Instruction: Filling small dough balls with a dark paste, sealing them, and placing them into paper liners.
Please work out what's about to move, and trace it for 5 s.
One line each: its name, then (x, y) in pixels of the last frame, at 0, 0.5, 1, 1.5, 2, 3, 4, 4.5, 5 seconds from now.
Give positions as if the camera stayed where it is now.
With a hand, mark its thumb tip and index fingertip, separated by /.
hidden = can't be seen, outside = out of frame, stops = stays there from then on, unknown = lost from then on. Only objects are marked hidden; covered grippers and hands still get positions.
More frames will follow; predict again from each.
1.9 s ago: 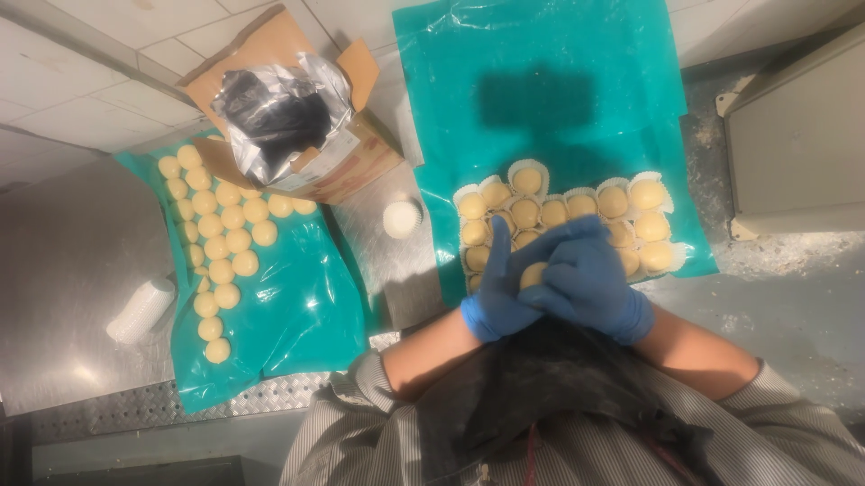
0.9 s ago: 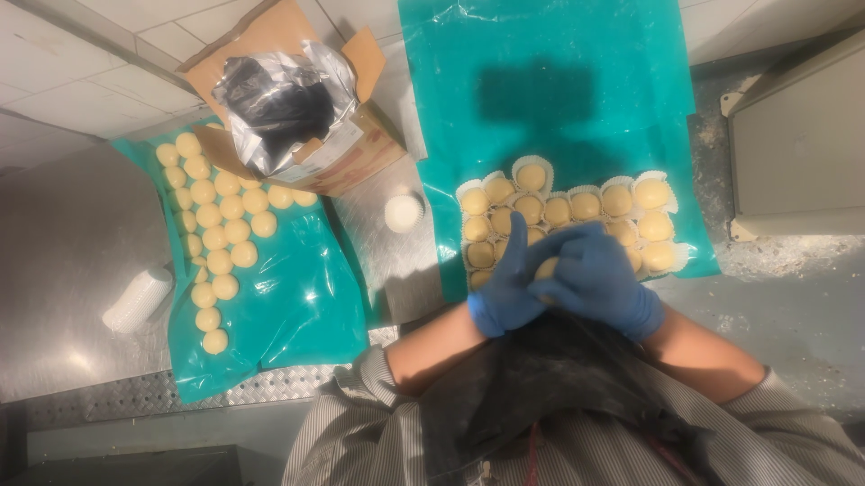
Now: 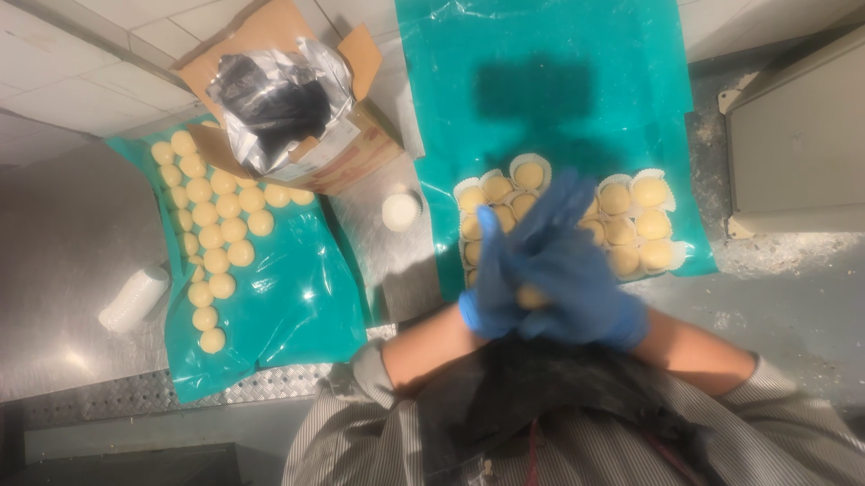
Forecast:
pale yellow dough ball: (532, 293) (539, 274) (527, 293) (598, 241) (634, 251) (564, 211) (565, 170) (554, 187) (550, 185)
white fluted paper liner: (400, 211) (400, 211) (400, 211) (403, 211) (412, 201) (544, 228) (561, 166) (553, 184) (552, 182)
left hand: (476, 221)/(565, 183) (518, 246)/(540, 191) (436, 235)/(519, 189) (423, 229)/(408, 215) (417, 224)/(419, 218) (551, 212)/(556, 204) (448, 228)/(446, 208) (266, 255)/(270, 246) (263, 226)/(259, 233)
right hand: (525, 322)/(529, 267) (503, 306)/(500, 243) (504, 306)/(496, 262) (604, 237)/(587, 217) (631, 220)/(614, 219) (563, 217)/(564, 190) (560, 161)/(573, 148) (542, 189)/(540, 169) (559, 212)/(562, 196)

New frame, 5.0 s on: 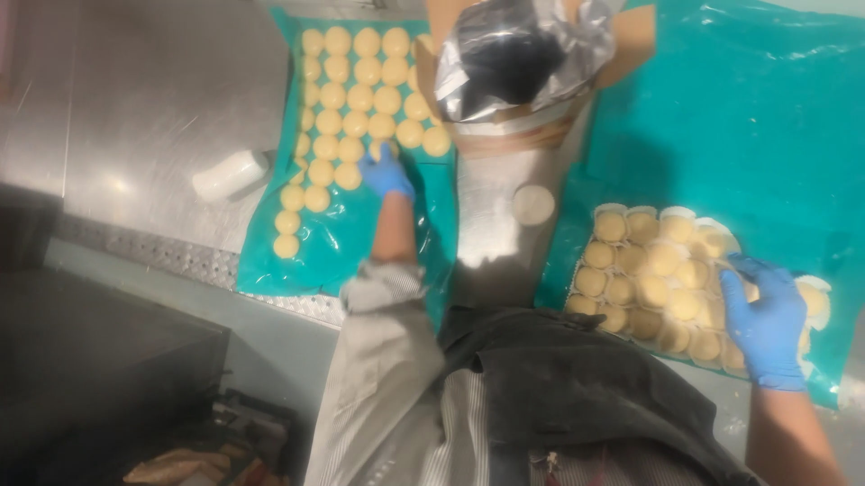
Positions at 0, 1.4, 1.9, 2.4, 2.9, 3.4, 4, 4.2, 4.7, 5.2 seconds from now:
pale yellow dough ball: (383, 150) (731, 312) (754, 318) (741, 330) (738, 338) (746, 334) (746, 333) (741, 335) (730, 339) (656, 346)
left hand: (387, 146)/(377, 150) (720, 311)/(728, 289) (737, 327)/(728, 294) (718, 322)/(718, 305) (713, 321)/(708, 309) (725, 320)/(724, 311) (724, 336)/(705, 323) (732, 336)/(718, 328) (711, 344)/(704, 322) (626, 334)/(658, 284)
right hand: (726, 277)/(737, 262) (705, 314)/(712, 307) (730, 313)/(734, 315) (708, 327)/(723, 316) (703, 331)/(727, 306) (703, 326)/(714, 323) (708, 329)/(722, 325) (697, 333)/(711, 333) (717, 322)/(723, 342) (655, 331)/(664, 328)

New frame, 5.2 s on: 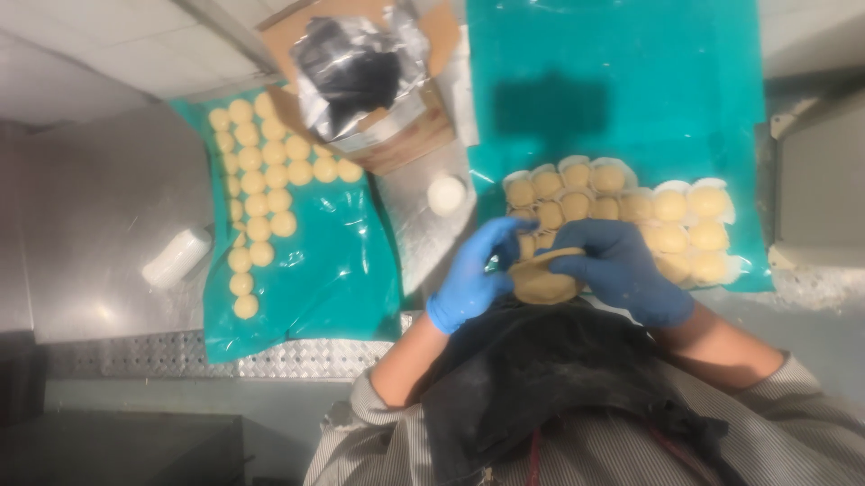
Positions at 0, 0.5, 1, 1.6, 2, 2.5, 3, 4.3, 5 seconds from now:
pale yellow dough ball: (543, 277) (367, 264) (316, 269) (296, 207) (332, 105) (331, 100) (339, 98) (427, 207) (588, 206)
portion of dark filling: hidden hidden hidden hidden hidden (352, 94) (330, 100) (424, 209) (586, 210)
left hand: (518, 276)/(531, 224) (337, 260)/(357, 241) (284, 274)/(309, 244) (254, 224)/(285, 181) (344, 104)/(298, 86) (341, 100)/(290, 79) (307, 100)/(309, 74) (409, 210)/(430, 174) (591, 210)/(591, 185)
right hand: (550, 266)/(556, 261) (347, 111)/(354, 108) (383, 117)/(394, 104) (381, 80)/(380, 90) (323, 79)/(313, 78) (367, 86)/(348, 83) (328, 80)/(302, 79) (463, 208)/(454, 188) (613, 202)/(617, 191)

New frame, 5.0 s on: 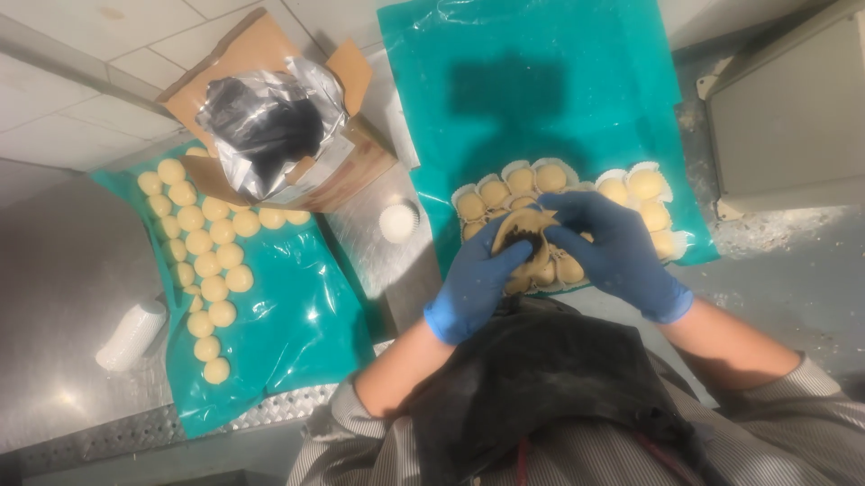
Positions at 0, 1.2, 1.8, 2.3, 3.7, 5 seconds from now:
pale yellow dough ball: (524, 238) (552, 243) (553, 261) (546, 253) (559, 242) (569, 243)
portion of dark filling: (523, 242) (555, 242) (549, 266) (544, 256) (556, 238) hidden
left hand: (526, 244)/(524, 214) (545, 238)/(559, 222) (555, 279)/(575, 259) (548, 241)/(564, 226) (567, 234)/(571, 204) (583, 232)/(591, 206)
right hand: (545, 231)/(548, 219) (575, 236)/(583, 239) (571, 272)/(567, 229) (576, 267)/(579, 257) (580, 249)/(580, 231) (590, 244)/(595, 235)

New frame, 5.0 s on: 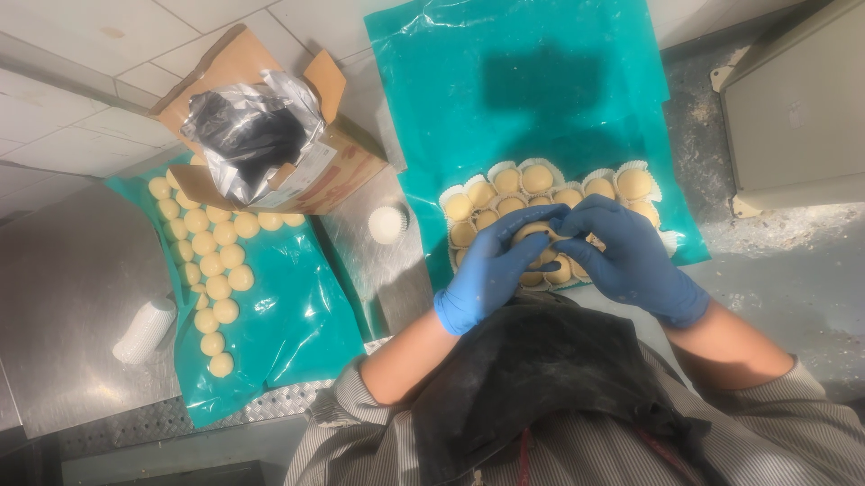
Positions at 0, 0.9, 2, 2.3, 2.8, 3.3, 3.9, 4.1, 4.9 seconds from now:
pale yellow dough ball: (534, 244) (534, 264) (534, 275) (536, 296) (528, 281) (525, 276) (536, 278) (548, 261) (534, 260)
left hand: (543, 233)/(555, 207) (527, 259)/(553, 221) (539, 270)/(557, 229) (519, 231)/(569, 250) (517, 231)/(569, 206) (475, 206)/(569, 209) (484, 206)/(566, 195) (492, 222)/(556, 193) (557, 261)/(564, 234)
right hand: (556, 245)/(561, 236) (551, 281)/(560, 271) (538, 288)/(539, 272) (539, 309)/(542, 285) (518, 303)/(534, 286) (515, 309)/(535, 279) (536, 288)/(549, 273) (559, 222)/(551, 243) (633, 222)/(570, 235)

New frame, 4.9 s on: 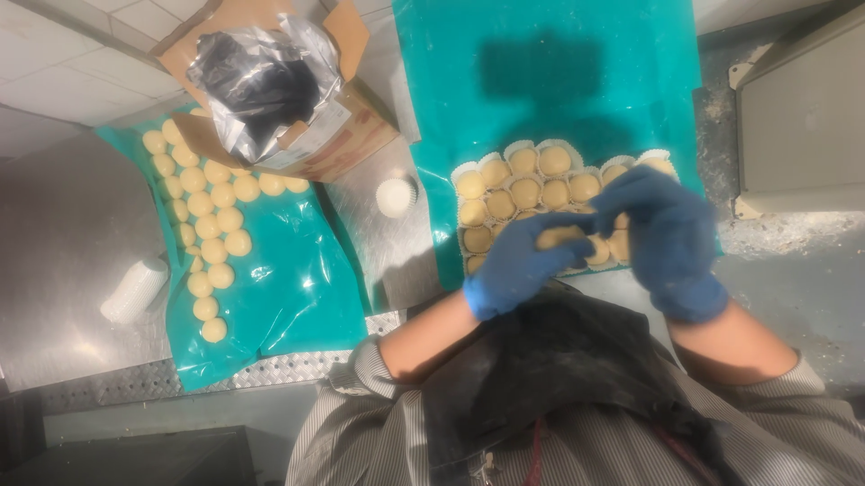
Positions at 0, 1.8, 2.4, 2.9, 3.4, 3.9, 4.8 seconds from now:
pale yellow dough ball: (560, 243) (505, 286) (573, 253) (611, 234) (565, 228) (576, 215) (584, 193)
white fluted paper liner: (396, 196) (396, 196) (396, 196) (398, 200) (497, 201) (531, 221) (568, 201)
left hand: (586, 245)/(592, 219) (390, 226)/(503, 143) (445, 204)/(517, 150) (404, 218)/(405, 218) (482, 223)/(488, 222) (517, 215)/(537, 184) (546, 196)/(573, 181)
right hand: (678, 209)/(601, 219) (490, 297)/(479, 270) (513, 277)/(504, 258) (606, 205)/(591, 202) (551, 202)/(543, 210) (562, 206)/(559, 206) (580, 209)/(591, 179)

